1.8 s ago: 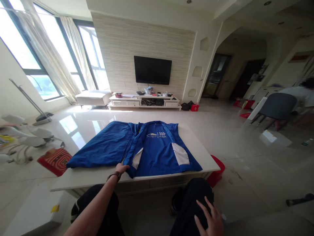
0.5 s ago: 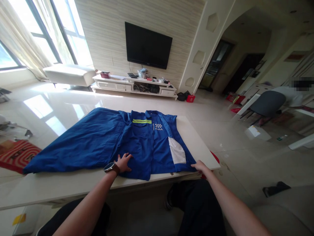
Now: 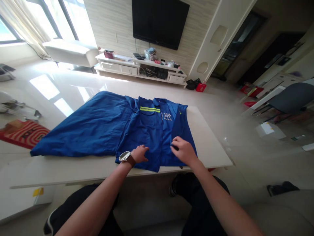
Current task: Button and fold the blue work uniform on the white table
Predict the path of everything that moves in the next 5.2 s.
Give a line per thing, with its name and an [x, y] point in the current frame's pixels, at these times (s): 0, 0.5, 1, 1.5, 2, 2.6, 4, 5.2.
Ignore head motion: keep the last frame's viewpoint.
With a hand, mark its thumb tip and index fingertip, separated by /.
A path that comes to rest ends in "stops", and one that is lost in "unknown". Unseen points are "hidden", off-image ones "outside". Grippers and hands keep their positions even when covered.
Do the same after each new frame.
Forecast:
left hand: [147, 161]/[150, 151] [154, 176]/[160, 157] [160, 152]/[159, 155] [158, 140]/[158, 141] [160, 144]/[160, 142] [159, 147]/[159, 143] [160, 149]/[159, 149] [158, 158]/[160, 158]
right hand: [175, 147]/[175, 147] [166, 150]/[164, 150] [175, 138]/[175, 137] [162, 141]/[165, 141] [161, 142]/[161, 143] [162, 142]/[160, 145] stops

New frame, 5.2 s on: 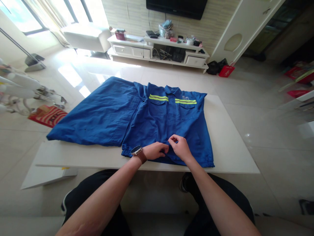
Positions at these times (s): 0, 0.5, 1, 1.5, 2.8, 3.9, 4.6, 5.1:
blue work jacket with reflective stripes: [170, 123] [170, 123] [170, 123] [170, 123] [170, 123] [169, 145] [164, 136] [164, 139]
right hand: [170, 140]/[169, 143] [169, 140]/[168, 143] [169, 141]/[168, 144] [168, 141]/[167, 144] [168, 141]/[167, 144] [198, 193]/[192, 177] [171, 114]/[169, 111] [175, 114]/[173, 114]

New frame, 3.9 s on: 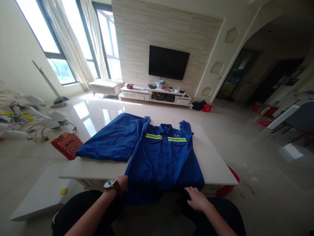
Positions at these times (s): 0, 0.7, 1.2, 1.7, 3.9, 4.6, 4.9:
blue work jacket with reflective stripes: [164, 161] [160, 154] [160, 155] [161, 155] [162, 153] [154, 153] [161, 154]
right hand: [189, 200]/[185, 188] [165, 138]/[164, 136] [168, 137]/[167, 138] [164, 136]/[164, 135] [161, 132]/[163, 129] [145, 122]/[146, 123] [157, 131]/[157, 132]

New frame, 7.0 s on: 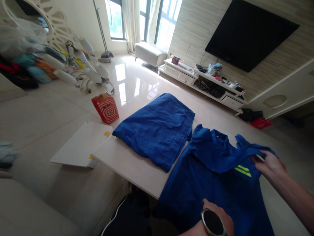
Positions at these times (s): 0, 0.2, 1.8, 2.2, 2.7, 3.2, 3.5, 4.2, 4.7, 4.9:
blue work jacket with reflective stripes: [214, 178] [215, 177] [211, 180] [220, 182] [214, 180] [208, 177] [222, 184] [220, 177] [220, 172] [229, 184]
left hand: [229, 224]/[233, 225] [226, 219]/[230, 221] [217, 211]/[217, 201] [217, 210]/[218, 202] [220, 214]/[218, 205] [220, 214]/[219, 206] [209, 202]/[212, 185] [214, 176]/[210, 162] [213, 170]/[209, 157] [202, 190]/[204, 176]

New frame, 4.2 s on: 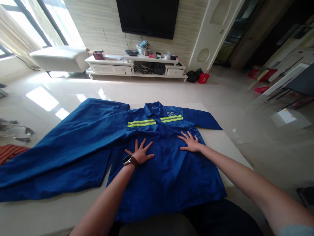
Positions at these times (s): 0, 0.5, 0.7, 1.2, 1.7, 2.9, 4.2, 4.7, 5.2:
blue work jacket with reflective stripes: [162, 151] [160, 147] [162, 155] [162, 155] [162, 155] [162, 155] [162, 160] [164, 164] [163, 169]
left hand: [155, 155]/[152, 142] [152, 150]/[149, 139] [136, 181]/[138, 164] outside outside outside outside/[125, 207] outside/[118, 215] outside/[115, 229]
right hand: [180, 149]/[178, 137] [177, 146]/[174, 135] [195, 178]/[188, 162] outside outside outside [227, 197]/[219, 183] [234, 205]/[224, 196] [240, 197]/[236, 195]

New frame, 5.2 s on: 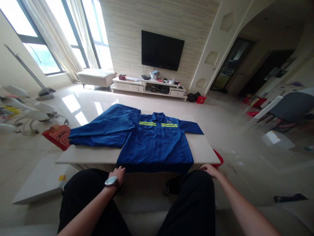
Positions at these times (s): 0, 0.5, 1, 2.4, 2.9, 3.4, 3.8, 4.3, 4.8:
blue work jacket with reflective stripes: [157, 143] [157, 143] [157, 143] [156, 139] [159, 139] [156, 141] [155, 136] [154, 142] [150, 140]
left hand: [122, 174]/[126, 171] [128, 169]/[133, 158] [89, 138]/[89, 137] [132, 89]/[130, 84] [171, 132]/[175, 128] [148, 127]/[149, 123] [162, 145]/[165, 146] [159, 141]/[161, 142] [161, 144]/[162, 145]
right hand: [200, 164]/[199, 165] [186, 169]/[183, 165] [192, 183]/[191, 179] unknown

